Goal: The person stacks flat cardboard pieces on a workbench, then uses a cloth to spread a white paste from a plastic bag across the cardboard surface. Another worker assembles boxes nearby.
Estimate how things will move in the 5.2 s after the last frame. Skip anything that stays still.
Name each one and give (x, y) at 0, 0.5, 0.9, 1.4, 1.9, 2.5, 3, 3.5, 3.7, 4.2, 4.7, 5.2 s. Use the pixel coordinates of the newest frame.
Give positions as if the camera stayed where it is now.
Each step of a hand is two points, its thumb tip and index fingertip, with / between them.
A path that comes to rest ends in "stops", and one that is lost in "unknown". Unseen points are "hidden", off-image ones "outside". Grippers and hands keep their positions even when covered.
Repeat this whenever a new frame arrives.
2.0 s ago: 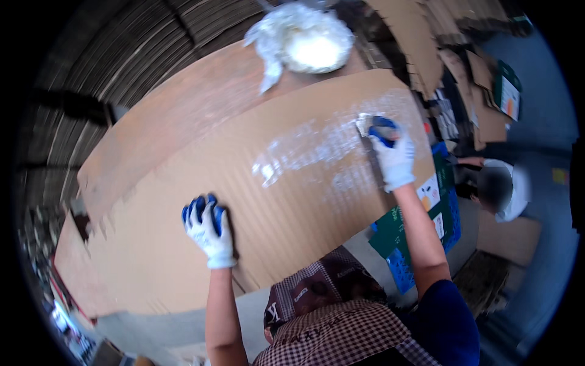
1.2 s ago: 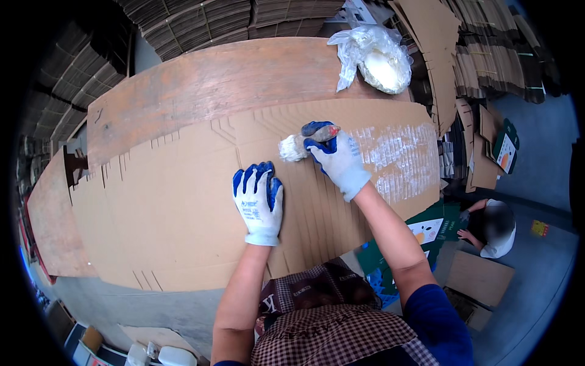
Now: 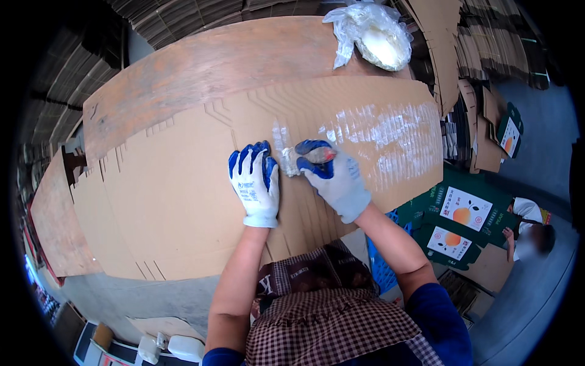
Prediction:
glue brush with red-tipped handle: (308, 157) (312, 196) (317, 214) (322, 220) (346, 208) (366, 201) (360, 173) (313, 191) (309, 184) (301, 155) (294, 129) (293, 125)
right hand: (300, 167)/(306, 149) (308, 203)/(314, 186) (312, 224)/(318, 204) (317, 234)/(323, 214) (343, 241)/(343, 219) (366, 230)/(362, 214) (351, 203)/(353, 179) (310, 201)/(311, 181) (309, 195)/(312, 175) (301, 162)/(303, 146) (293, 136)/(296, 119) (292, 133)/(300, 113)

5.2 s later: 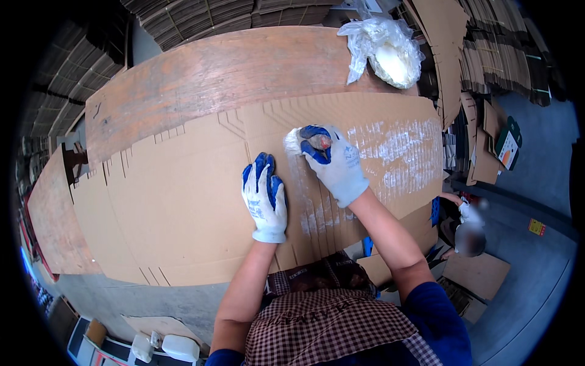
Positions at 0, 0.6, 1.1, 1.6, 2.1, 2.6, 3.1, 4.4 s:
glue brush with red-tipped handle: (306, 142) (322, 205) (321, 231) (336, 236) (321, 212) (322, 238) (343, 227) (324, 196)
right hand: (305, 150)/(313, 130) (320, 211)/(326, 193) (317, 239)/(324, 220) (328, 248)/(336, 230) (317, 220)/(321, 202) (315, 247)/(322, 227) (333, 239)/(347, 222) (321, 205)/(324, 181)

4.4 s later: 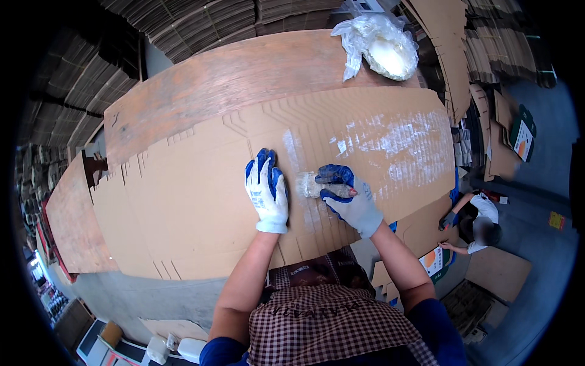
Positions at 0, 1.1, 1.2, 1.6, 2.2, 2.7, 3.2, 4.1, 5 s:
glue brush with red-tipped handle: (324, 188) (317, 150) (317, 147) (316, 144) (329, 135) (321, 135) (347, 140) (349, 130) (319, 173)
right hand: (321, 196)/(323, 173) (313, 159)/(318, 142) (312, 156)/(318, 141) (308, 147)/(321, 133) (317, 137)/(331, 129) (319, 134)/(332, 127) (335, 146)/(349, 134) (337, 131)/(350, 124) (326, 180)/(320, 165)

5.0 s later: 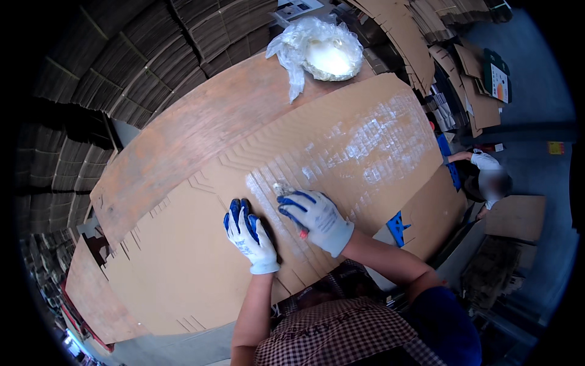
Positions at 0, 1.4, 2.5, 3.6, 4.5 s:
glue brush with red-tipped handle: (290, 207) (290, 219) (317, 154) (324, 136) (346, 52)
left hand: (254, 218)/(244, 203) (253, 219)/(243, 204) (253, 220)/(242, 205) (249, 221)/(238, 208) (246, 229)/(234, 213)
right hand: (300, 210)/(289, 198) (299, 234)/(285, 216) (311, 155)/(321, 144) (315, 139)/(330, 129) (338, 48)/(350, 45)

